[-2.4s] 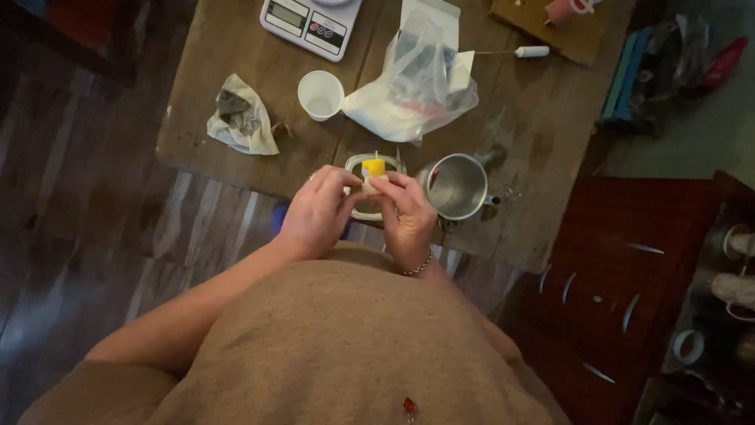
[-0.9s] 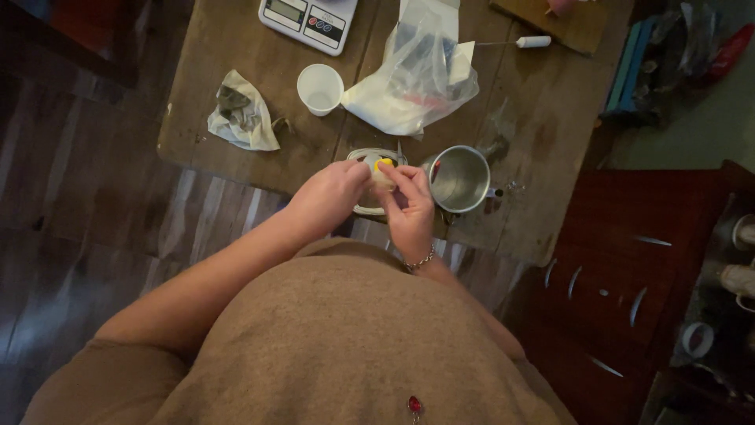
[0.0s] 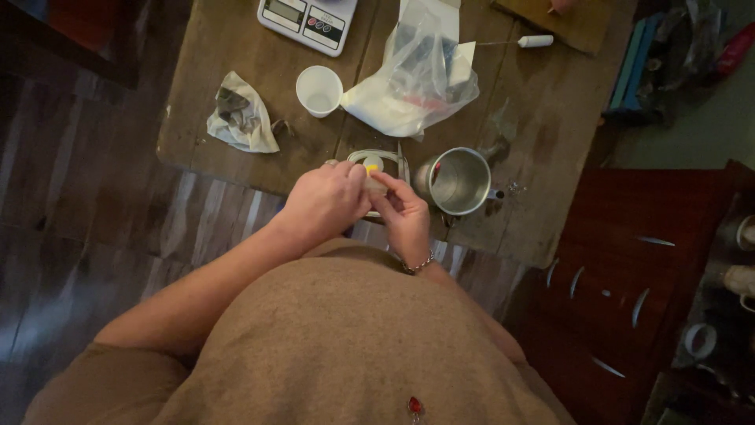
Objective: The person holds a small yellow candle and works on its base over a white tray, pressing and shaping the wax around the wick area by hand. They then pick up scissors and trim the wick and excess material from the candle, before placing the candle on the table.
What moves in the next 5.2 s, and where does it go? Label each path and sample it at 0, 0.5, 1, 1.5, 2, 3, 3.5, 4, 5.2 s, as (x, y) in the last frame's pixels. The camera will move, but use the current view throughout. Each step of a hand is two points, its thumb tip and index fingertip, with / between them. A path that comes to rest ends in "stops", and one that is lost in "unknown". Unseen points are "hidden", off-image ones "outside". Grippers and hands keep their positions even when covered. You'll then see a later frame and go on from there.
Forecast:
left hand: (366, 194)/(356, 184) (368, 202)/(360, 195) (364, 220)/(361, 212) (371, 205)/(356, 187) (367, 192)/(363, 186) (365, 199)/(358, 191) (366, 213)/(361, 208) (367, 191)/(359, 175) (359, 201)/(350, 186)

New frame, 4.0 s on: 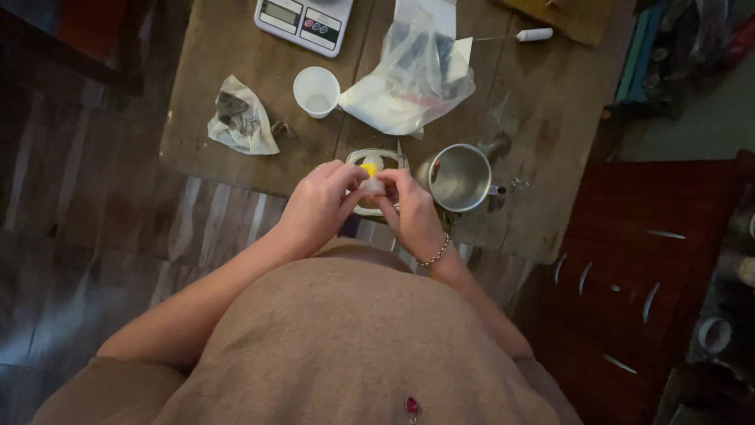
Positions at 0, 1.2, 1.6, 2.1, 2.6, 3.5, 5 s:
left hand: (367, 194)/(359, 179) (361, 204)/(351, 189) (362, 215)/(361, 204) (370, 210)/(357, 190) (355, 199)/(349, 196) (362, 210)/(359, 198) (355, 200)/(353, 196)
right hand: (378, 195)/(382, 171) (368, 197)/(367, 180) (370, 197)/(366, 182) (368, 197)/(365, 176) stops

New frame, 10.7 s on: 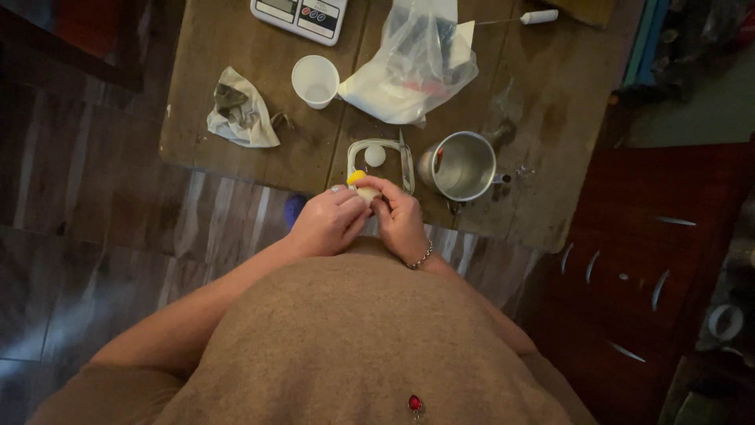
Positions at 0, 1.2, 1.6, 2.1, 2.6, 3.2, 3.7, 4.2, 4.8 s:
left hand: (367, 214)/(360, 213) (359, 194)/(348, 188) (356, 195)/(350, 194) (359, 205)/(346, 204) (361, 215)/(355, 210) (366, 205)/(354, 193) (353, 194)/(345, 194) (357, 202)/(353, 198) (364, 214)/(355, 211)
right hand: (374, 199)/(360, 183) (363, 198)/(365, 175) (366, 194)/(368, 168) (367, 197)/(361, 180) (365, 200)/(358, 184) (371, 197)/(360, 178) (360, 199)/(358, 175) (368, 193)/(364, 174) (370, 198)/(358, 179)

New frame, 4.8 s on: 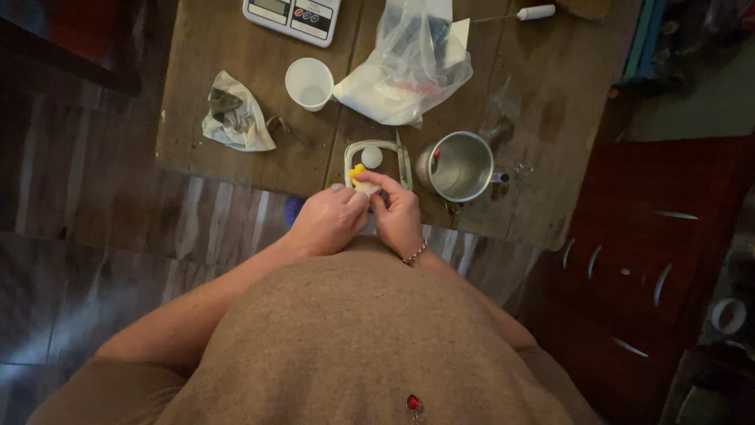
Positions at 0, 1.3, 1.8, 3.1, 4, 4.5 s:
left hand: (365, 213)/(356, 209) (355, 208)/(355, 200) (359, 217)/(356, 212) (353, 196)/(351, 193) (362, 211)/(352, 210) (370, 206)/(347, 195)

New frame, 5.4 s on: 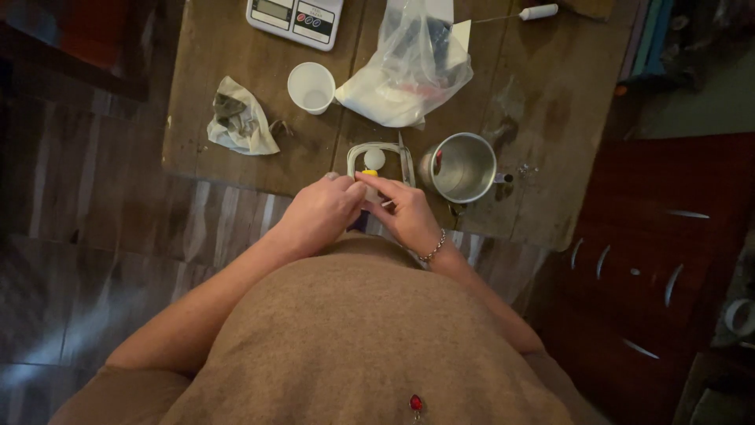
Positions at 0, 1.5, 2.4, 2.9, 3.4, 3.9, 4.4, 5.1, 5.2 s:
left hand: (360, 206)/(354, 200) (363, 221)/(357, 217) (356, 207)/(352, 199) (356, 212)/(361, 204) (363, 224)/(363, 214) (363, 214)/(351, 210) (364, 195)/(363, 169) (364, 195)/(331, 169) (371, 215)/(344, 187)
right hand: (363, 206)/(359, 175) (371, 196)/(359, 180) (371, 195)/(376, 168) (370, 198)/(366, 184) (377, 197)/(367, 184) (375, 200)/(367, 187) (372, 202)/(373, 186) (373, 196)/(372, 175) (371, 199)/(369, 176)

